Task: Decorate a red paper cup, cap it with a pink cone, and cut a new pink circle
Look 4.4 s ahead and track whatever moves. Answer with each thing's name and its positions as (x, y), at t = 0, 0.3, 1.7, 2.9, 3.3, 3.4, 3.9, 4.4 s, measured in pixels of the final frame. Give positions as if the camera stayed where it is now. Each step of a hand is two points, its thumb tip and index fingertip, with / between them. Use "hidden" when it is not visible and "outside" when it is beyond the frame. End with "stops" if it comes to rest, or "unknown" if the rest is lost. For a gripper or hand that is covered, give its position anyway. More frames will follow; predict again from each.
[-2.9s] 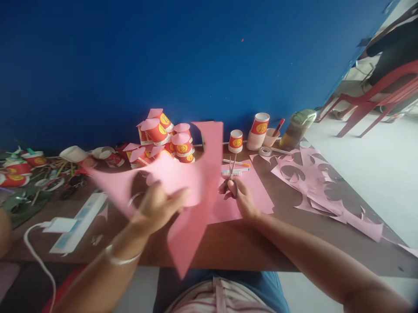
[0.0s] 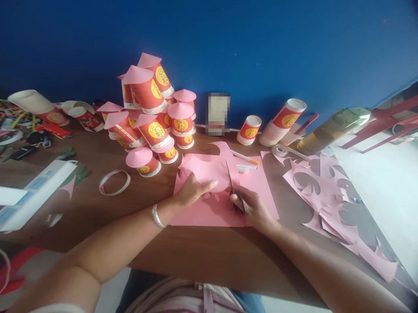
left hand: (219, 182)/(214, 192) (219, 181)/(213, 192) (215, 178)/(209, 184) (211, 174)/(207, 175) stops

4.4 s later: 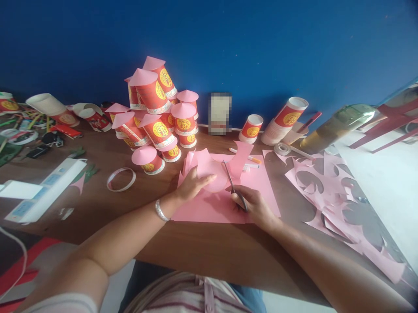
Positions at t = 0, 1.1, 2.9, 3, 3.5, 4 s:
left hand: (219, 175)/(215, 176) (215, 172)/(216, 174) (217, 170)/(217, 171) (217, 169)/(216, 170) (216, 170)/(217, 167) unknown

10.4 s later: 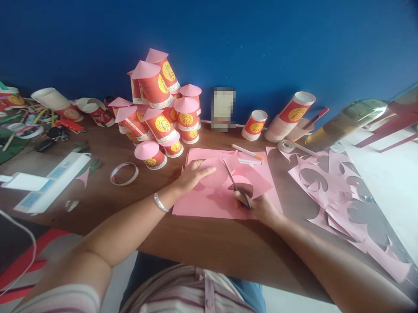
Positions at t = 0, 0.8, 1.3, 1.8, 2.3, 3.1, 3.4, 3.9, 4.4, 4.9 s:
left hand: (218, 168)/(213, 174) (216, 164)/(204, 172) (217, 165)/(203, 173) (216, 167)/(210, 173) (215, 163)/(205, 172) (216, 166)/(207, 174) (214, 163)/(209, 170) (217, 166)/(209, 173) (217, 165)/(213, 169) (216, 163)/(212, 169)
right hand: (232, 190)/(229, 193) (233, 190)/(229, 192) (230, 192)/(229, 193) (231, 192)/(229, 192) (233, 191)/(237, 206) (230, 192)/(234, 202) (231, 191)/(231, 194) (232, 191)/(236, 206) (234, 190)/(233, 204) (233, 190)/(232, 201)

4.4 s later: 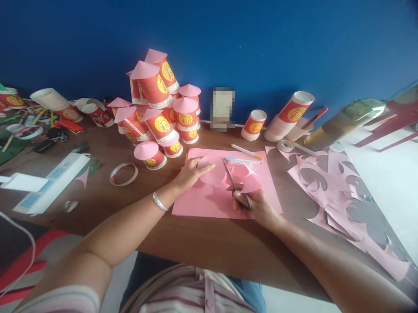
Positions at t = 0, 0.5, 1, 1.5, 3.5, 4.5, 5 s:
scissors with dark handles: (234, 186) (235, 187) (234, 187) (234, 188) (238, 186) (254, 177) (256, 178)
pink paper sheet with cutouts: (242, 179) (242, 179) (245, 180) (244, 181) (231, 178) (229, 178) (227, 179)
right hand: (233, 189)/(232, 203) (232, 190)/(231, 201) (232, 191)/(229, 195) (234, 191)/(229, 195) (233, 194)/(231, 190) (251, 185)/(253, 180) (257, 186)/(257, 183)

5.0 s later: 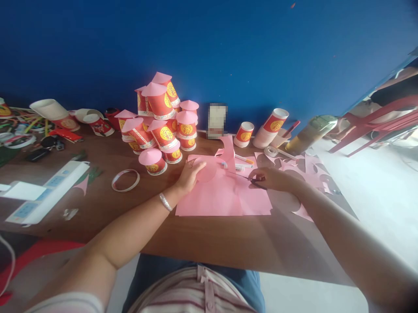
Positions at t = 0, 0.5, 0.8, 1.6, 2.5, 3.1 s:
scissors with dark handles: (249, 179) (248, 192) (264, 207) (238, 174) (228, 185) (226, 184)
pink paper sheet with cutouts: (223, 182) (218, 192) (216, 199) (216, 192) (227, 196) (226, 198)
pink paper circle: hidden (202, 168) (207, 173) (192, 161) (205, 166) (202, 167)
right hand: (250, 186)/(250, 184) (251, 197)/(244, 194) (271, 212)/(265, 211) (243, 178)/(239, 175) (236, 187)/(232, 185) (224, 168)/(221, 172)

